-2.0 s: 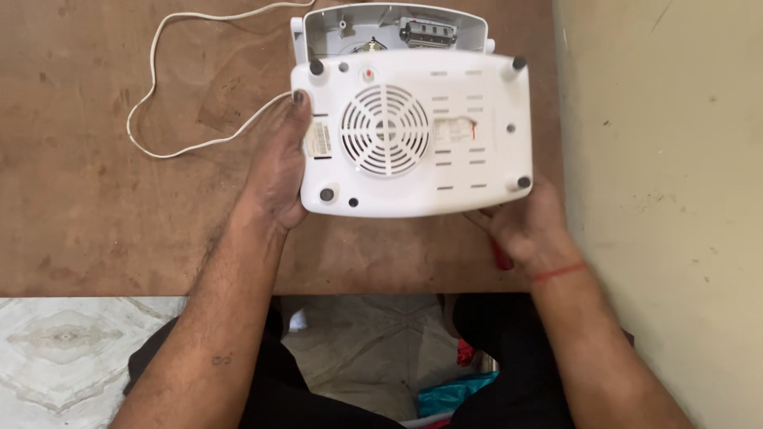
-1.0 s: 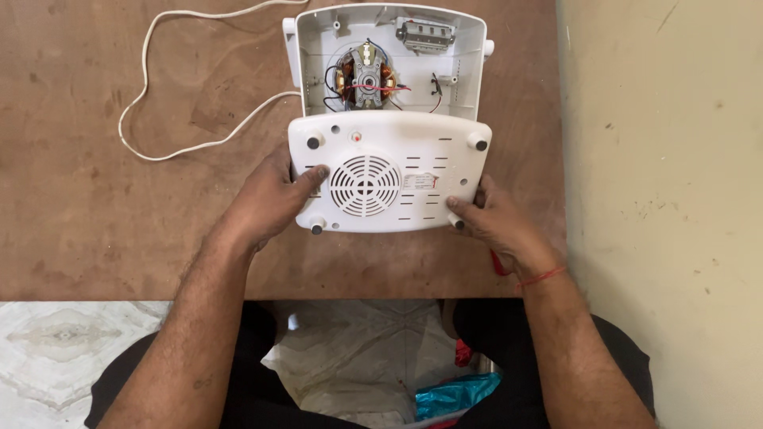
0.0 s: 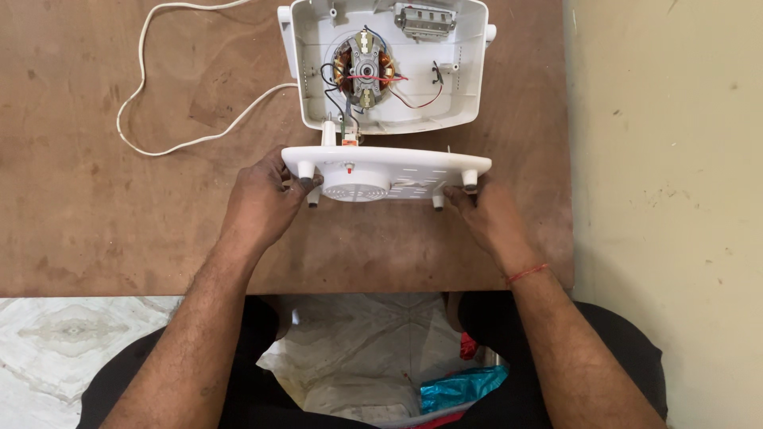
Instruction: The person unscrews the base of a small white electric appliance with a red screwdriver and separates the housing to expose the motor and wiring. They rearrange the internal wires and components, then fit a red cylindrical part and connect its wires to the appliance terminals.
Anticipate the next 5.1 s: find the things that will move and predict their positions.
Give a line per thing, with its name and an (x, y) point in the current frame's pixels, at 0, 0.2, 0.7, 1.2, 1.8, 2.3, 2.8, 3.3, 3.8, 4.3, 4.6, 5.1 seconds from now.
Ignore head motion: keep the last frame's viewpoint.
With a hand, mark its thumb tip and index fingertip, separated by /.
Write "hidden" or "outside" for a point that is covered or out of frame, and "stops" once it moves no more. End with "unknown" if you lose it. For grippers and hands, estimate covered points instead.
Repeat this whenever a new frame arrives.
white vented base cover: (386, 170) (386, 170) (382, 174) (385, 172) (385, 168) (383, 169) (381, 170) (380, 168) (380, 168) (378, 167) (381, 167) (389, 212)
left hand: (316, 178)/(304, 164) (308, 178)/(302, 166) (295, 177)/(301, 158) (297, 180)/(301, 155) (293, 188)/(295, 158) (289, 191)/(298, 172) (284, 193)/(298, 173) (284, 198)/(296, 166) (295, 197)/(302, 166) (324, 195)/(302, 159) (331, 191)/(301, 151) (320, 221)/(277, 168)
right hand: (449, 191)/(464, 186) (452, 190)/(462, 188) (461, 186)/(464, 163) (468, 185)/(466, 160) (475, 180)/(471, 153) (464, 187)/(465, 158) (463, 191)/(460, 161) (455, 204)/(460, 155) (474, 235)/(481, 203) (453, 268)/(456, 263) (408, 340)/(408, 333) (373, 307)/(377, 303)

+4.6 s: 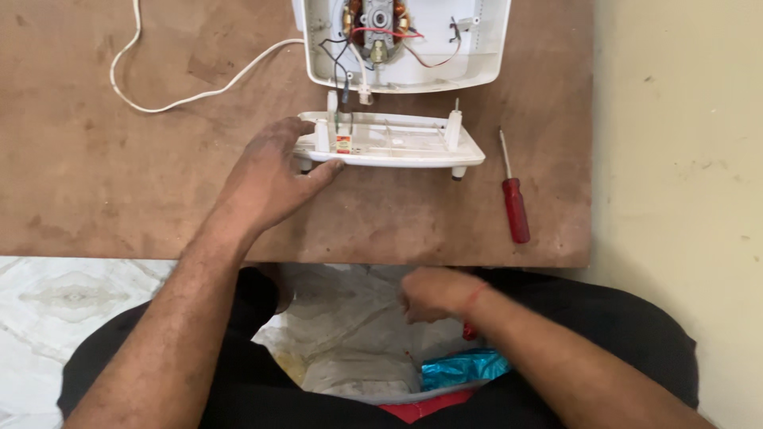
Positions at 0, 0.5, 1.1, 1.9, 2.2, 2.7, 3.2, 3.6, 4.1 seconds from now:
left hand: (336, 164)/(306, 122) (325, 192)/(281, 137) (284, 293)/(242, 220) (307, 293)/(260, 224) (307, 287)/(261, 220) (323, 205)/(282, 151) (348, 99)/(334, 80) (357, 95)/(356, 84) (362, 96)/(364, 86)
right hand: (410, 320)/(410, 313) (375, 288)/(380, 284) (377, 303)/(381, 299) (368, 315)/(372, 313) (360, 320)/(363, 319) (337, 362)/(339, 361) (361, 274)/(337, 257) (360, 225)/(349, 214) (360, 240)/(360, 233)

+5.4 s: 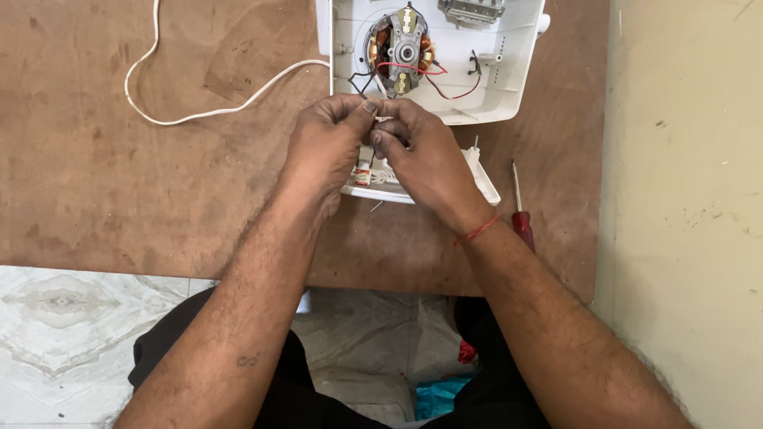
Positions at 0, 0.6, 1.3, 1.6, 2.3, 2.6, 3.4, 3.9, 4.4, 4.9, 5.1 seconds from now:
white vented base cover: (403, 181) (403, 181) (403, 181) (403, 181) (403, 181) (403, 181) (394, 169) (393, 169) (392, 157) (396, 151) (396, 152)
left hand: (372, 102)/(380, 112) (373, 102)/(379, 109) (376, 109)/(379, 109) (374, 109)/(375, 108) (369, 109)/(370, 110) (348, 92)/(339, 84) (437, 191)/(433, 202) (432, 189)/(436, 196) (449, 200)/(449, 192) (432, 197)/(433, 177) (423, 199)/(427, 177)
right hand: (377, 138)/(373, 112) (380, 140)/(382, 109) (374, 143)/(380, 106) (373, 153)/(378, 115) (369, 160)/(373, 121) (472, 119)/(472, 109) (475, 140)/(478, 141) (474, 143)/(474, 144) (478, 147)/(468, 138) (472, 126)/(477, 113) (449, 166)/(461, 134)

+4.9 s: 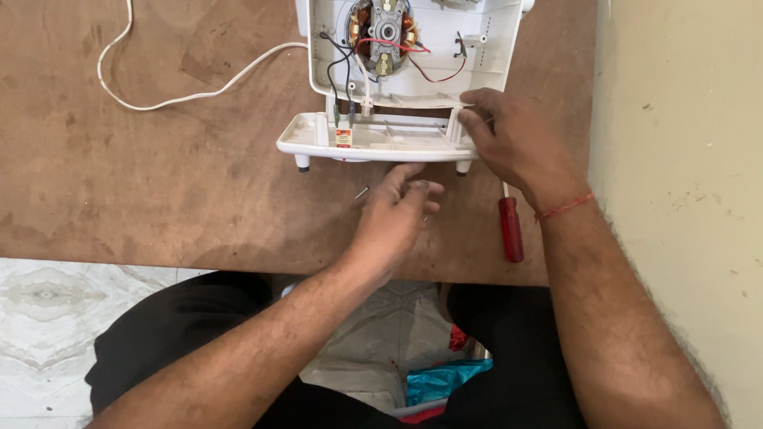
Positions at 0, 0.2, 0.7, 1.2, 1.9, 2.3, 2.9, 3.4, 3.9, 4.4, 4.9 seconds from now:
white vented base cover: (381, 137) (380, 137) (374, 131) (361, 120) (354, 119) (353, 118) (350, 119) stops
small metal screw: (361, 192) (361, 192) (361, 192) (361, 192) (369, 170) (360, 175) (359, 173) (360, 176) hidden hidden hidden
left hand: (422, 186)/(424, 166) (413, 188)/(417, 166) (367, 190)/(360, 172) (324, 169)/(301, 127) (353, 193)/(353, 169) (344, 184)/(346, 167) (344, 169)/(333, 156) (343, 166)/(341, 159) (347, 188)/(334, 177) (349, 193)/(346, 188) (397, 214)/(396, 205)
right hand: (461, 113)/(467, 100) (438, 153)/(450, 122) (424, 150)/(431, 134) (403, 137)/(412, 121) (397, 136)/(402, 123) (395, 136)/(402, 123) (394, 138)/(401, 125) (391, 141)/(397, 125) stops

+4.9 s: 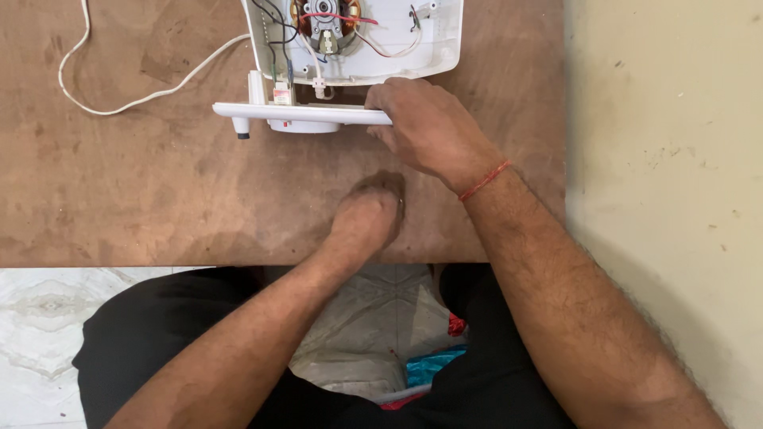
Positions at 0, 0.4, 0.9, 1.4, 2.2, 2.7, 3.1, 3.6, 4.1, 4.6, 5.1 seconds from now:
white vented base cover: (323, 114) (323, 116) (330, 122) (332, 132) (270, 142) (282, 149) (280, 163) (321, 165) (327, 161) (281, 129) (272, 121)
white appliance housing with motor: (355, 27) (355, 27) (355, 27) (355, 27) (355, 27) (355, 27) (355, 27) (378, 14) (393, 14) (407, 73) (395, 108)
left hand: (393, 205)/(391, 196) (386, 210)/(386, 204) (325, 183)/(322, 179) (249, 170)/(238, 166) (215, 126)/(191, 117) (201, 94)/(205, 100) (245, 103)/(193, 83) (325, 152)/(264, 107) (326, 149)/(285, 83) (281, 115)/(247, 44) (271, 103)/(239, 36)
right hand: (373, 132)/(376, 114) (375, 134)/(379, 118) (374, 146)/(383, 126) (392, 147)/(383, 141) (311, 185)/(313, 158) (303, 199)/(299, 164) (362, 139)/(366, 115) (395, 113)/(384, 93) (398, 98)/(386, 95) (407, 145)/(397, 147) (391, 181)/(380, 175)

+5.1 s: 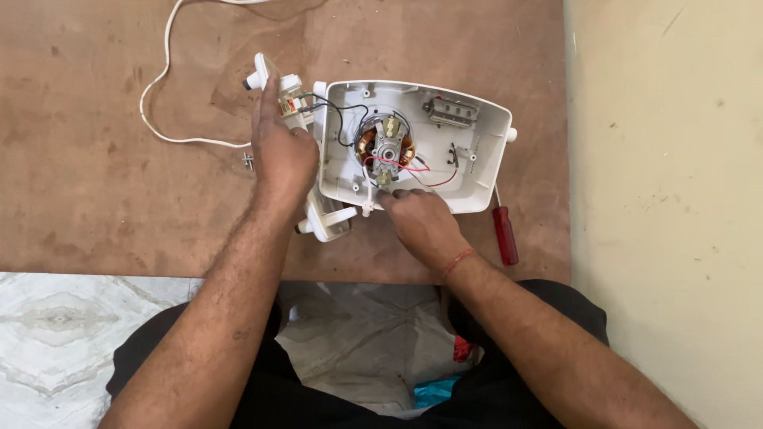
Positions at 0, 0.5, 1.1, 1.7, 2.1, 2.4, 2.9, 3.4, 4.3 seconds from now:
white vented base cover: (302, 151) (283, 161) stops
left hand: (292, 134)/(269, 74) (272, 142)/(239, 101) (386, 186)/(387, 164) (480, 250)/(460, 210) (487, 249)/(473, 226) (488, 256)/(476, 224) (471, 235)/(470, 219) (443, 217)/(458, 206) (454, 236)/(472, 219)
right hand: (398, 211)/(387, 206) (363, 212)/(362, 193) (392, 143)/(393, 114) (461, 127)/(457, 107) (442, 151)/(430, 131) (458, 141)/(446, 126) (449, 148)/(441, 136) (409, 169)/(413, 159) (442, 147)/(444, 140)

